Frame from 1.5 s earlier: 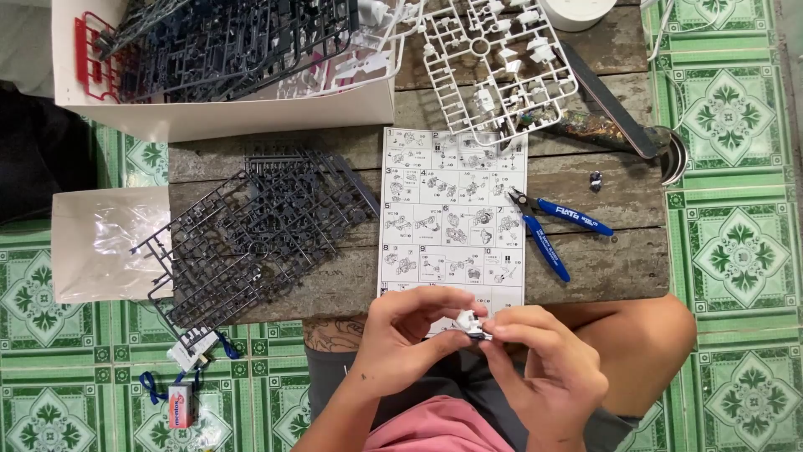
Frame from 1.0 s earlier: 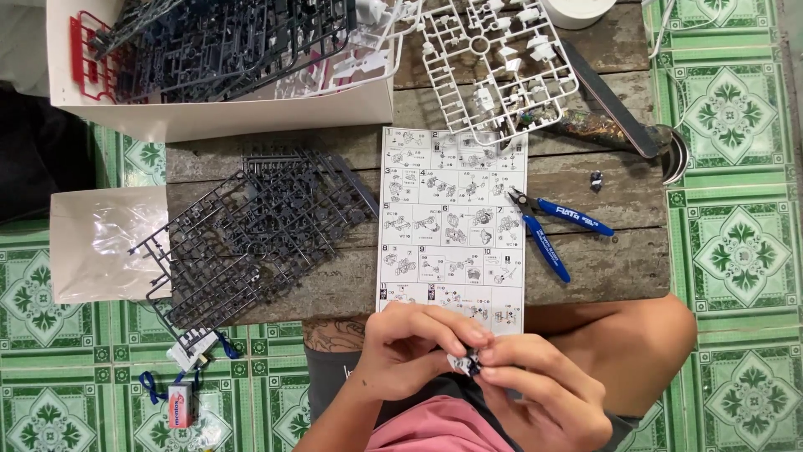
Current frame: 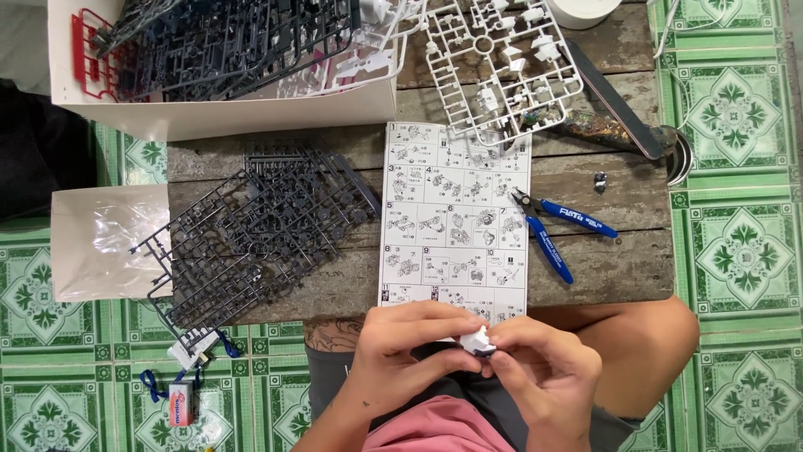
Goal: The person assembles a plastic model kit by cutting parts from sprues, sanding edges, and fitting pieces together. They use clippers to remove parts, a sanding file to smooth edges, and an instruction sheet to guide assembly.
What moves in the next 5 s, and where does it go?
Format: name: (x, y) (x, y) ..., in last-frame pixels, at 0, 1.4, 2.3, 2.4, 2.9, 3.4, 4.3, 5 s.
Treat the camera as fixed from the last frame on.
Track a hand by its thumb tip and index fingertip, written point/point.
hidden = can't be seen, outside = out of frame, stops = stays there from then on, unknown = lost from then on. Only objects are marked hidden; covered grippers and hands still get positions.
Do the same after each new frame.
white plastic model subassembly: (474, 340) (484, 361) (478, 361) (477, 361) (478, 347) (471, 332) (465, 340) (471, 320)
small dark plastic model part: (484, 353) (492, 371) hidden hidden hidden (480, 346) (477, 346) hidden
left hand: (476, 361)/(476, 328) (484, 372)/(494, 346) (474, 365)/(493, 346) (471, 363)/(494, 345) (473, 349)/(494, 333) (475, 352)/(474, 317) (471, 362)/(471, 322) (469, 332)/(472, 304)
right hand: (495, 351)/(491, 344) (502, 366)/(501, 360) (493, 363)/(497, 359) (492, 360)/(495, 358) (492, 347)/(494, 345) (493, 351)/(507, 325) (479, 349)/(482, 329) (484, 329)/(490, 309)

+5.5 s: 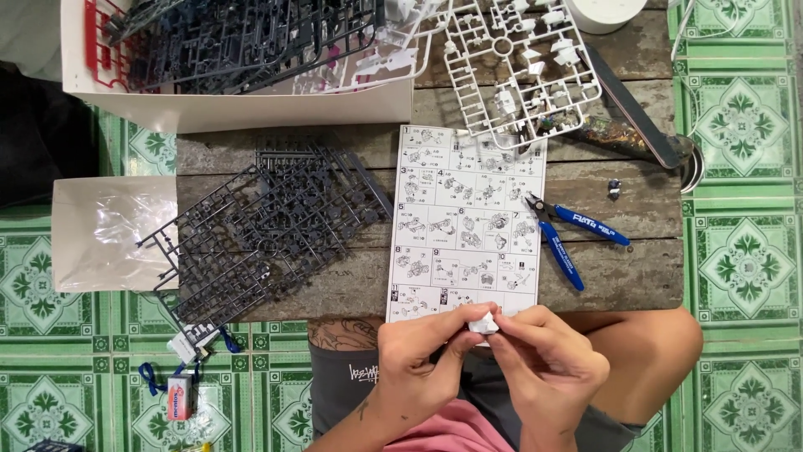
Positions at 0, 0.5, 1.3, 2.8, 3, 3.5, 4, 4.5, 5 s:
white plastic model subassembly: (483, 324) (486, 321) (469, 306) (474, 337) (473, 337) (471, 341) (468, 346) (472, 336) (472, 334)
small dark plastic model part: hidden hidden (483, 314) hidden hidden (488, 346) stops
left hand: (475, 330)/(482, 306) (479, 328)/(484, 306) (470, 319)/(467, 292) (471, 341)/(471, 324) (472, 342)/(472, 322) (482, 367)/(462, 318) (484, 381)/(460, 329) (474, 357)/(461, 323) (469, 350)/(464, 320)
right hand: (492, 331)/(500, 317) (500, 326)/(508, 310) (495, 317)/(495, 305) (494, 335)/(494, 339) (493, 339)/(495, 332) (500, 348)/(500, 339) (489, 348)/(493, 338) stops

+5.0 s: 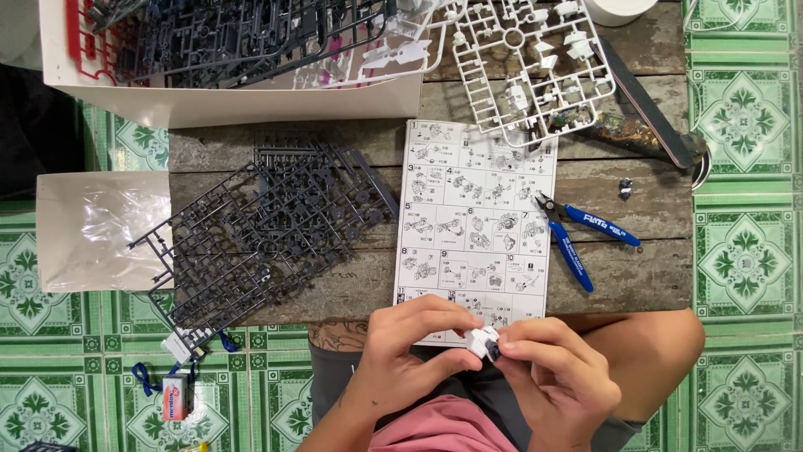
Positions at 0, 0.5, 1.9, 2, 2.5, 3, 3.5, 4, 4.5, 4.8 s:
small dark plastic model part: (493, 350) (486, 349) (517, 255) (523, 250) (548, 220) (535, 202) (541, 198) (541, 191) (548, 187) (539, 199)
long dark sanding file: (645, 104) (645, 104) (645, 104) (645, 104) (645, 104) (634, 100) (668, 87) (545, 196) (542, 202) (539, 208)
left hand: (481, 359)/(474, 327) (472, 342)/(482, 321) (511, 263)/(517, 249) (516, 252)/(519, 244) (544, 224)/(557, 209) (533, 217)/(534, 198) (535, 211)/(540, 196) (532, 202)/(540, 193) (541, 197)/(549, 188) (530, 210)/(536, 200)
right hand: (498, 351)/(506, 346) (489, 353)/(499, 345) (525, 251)/(519, 240) (532, 239)/(521, 230) (550, 213)/(556, 205) (631, 143)/(657, 109) (698, 141)/(706, 72) (550, 269)/(552, 198) (544, 274)/(548, 206) (543, 279)/(542, 212)

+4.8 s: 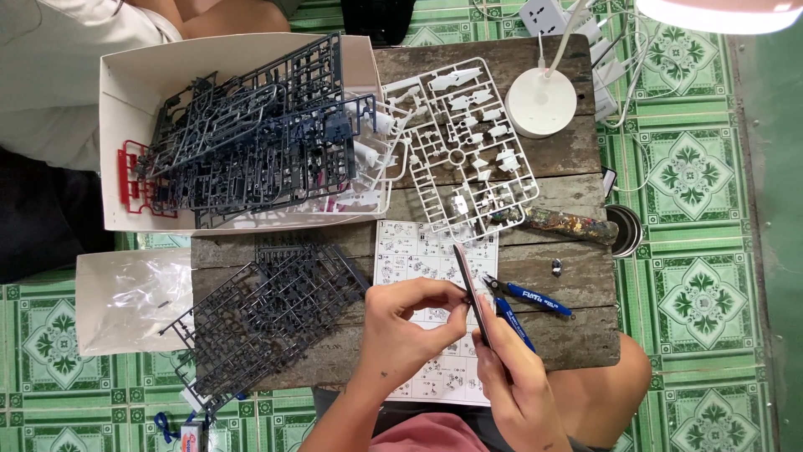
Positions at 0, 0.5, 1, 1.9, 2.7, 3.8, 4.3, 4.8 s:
small dark plastic model part: (467, 299) (467, 299) (467, 299) (455, 299) (467, 332) (456, 328) (451, 315) (444, 301)
long dark sanding file: (474, 299) (474, 299) (475, 302) (476, 302) (461, 423) (508, 335) (460, 316) (457, 318)
left hand: (461, 308)/(464, 300) (463, 308)/(466, 303) (462, 306)/(469, 296) (455, 312)/(456, 295) (468, 341)/(467, 334) (457, 335)/(451, 324) (444, 322)/(450, 314) (437, 310)/(443, 301)
right hand: (481, 353)/(480, 298) (483, 346)/(480, 293) (484, 349)/(481, 298) (498, 359)/(493, 307) (463, 373)/(474, 327) (500, 351)/(514, 303) (473, 359)/(474, 309) (464, 362)/(468, 311)

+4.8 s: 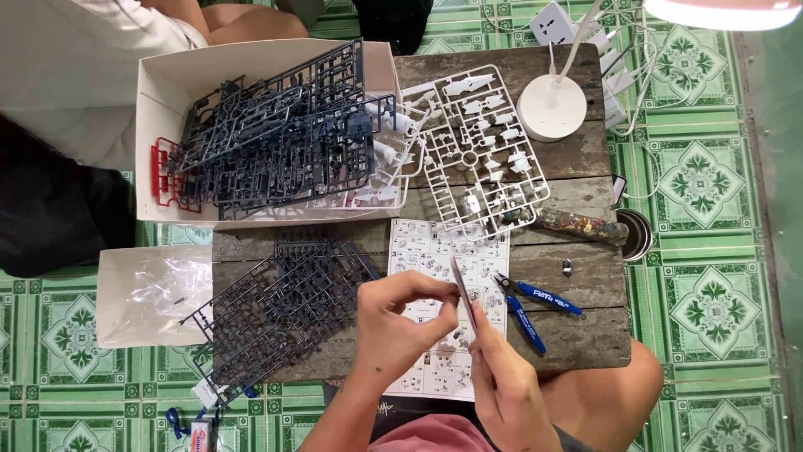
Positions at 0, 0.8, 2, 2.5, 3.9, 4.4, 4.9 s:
small dark plastic model part: (457, 293) (470, 311) (480, 335) (473, 310) (462, 280) (447, 269) (451, 273)
long dark sanding file: (469, 310) (541, 312) (527, 332) (505, 273) (468, 288) (457, 290) (461, 292)
left hand: (450, 302)/(456, 293) (466, 320)/(466, 310) (476, 340)/(468, 341) (471, 312)/(474, 307) (459, 285)/(459, 279) (445, 273)/(444, 264) (455, 284)/(453, 269)
right hand: (475, 356)/(479, 305) (521, 332)/(514, 321) (488, 340)/(485, 329) (515, 329)/(517, 282) (475, 344)/(478, 300) (465, 342)/(468, 298) (466, 344)/(470, 300)

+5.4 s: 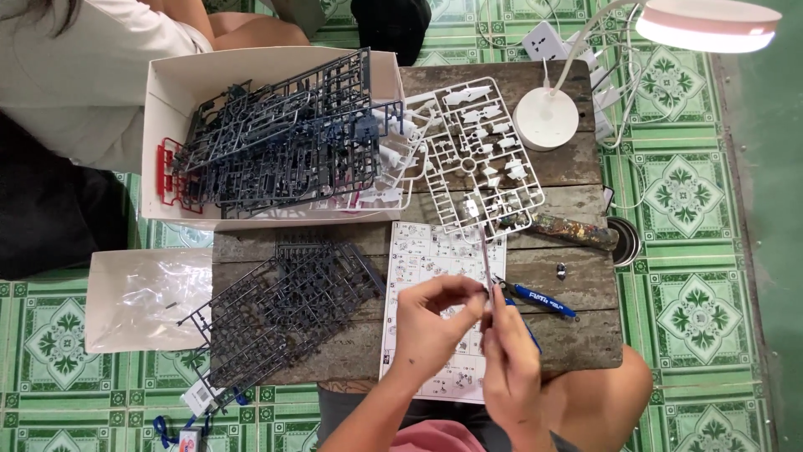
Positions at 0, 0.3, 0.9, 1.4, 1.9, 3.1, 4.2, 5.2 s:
small dark plastic model part: (484, 294) (454, 271) (462, 291) (477, 305) (480, 317) (456, 344) (465, 346) (462, 358)
long dark sanding file: (489, 284) (467, 292) (487, 284) (535, 251) (509, 276) (567, 203) stops
left hand: (483, 298)/(481, 290) (458, 277)/(457, 263) (466, 294)/(463, 284) (478, 309)/(475, 303) (476, 321)/(477, 317) (460, 354)/(452, 343) (450, 351)/(447, 327) (453, 372)/(448, 356)
right hand: (490, 332)/(496, 288) (467, 345)/(474, 305) (488, 337)/(501, 297) (538, 304)/(544, 265) (492, 305)/(483, 311) (471, 354)/(473, 332) (474, 352)/(470, 345) (466, 366)/(472, 360)

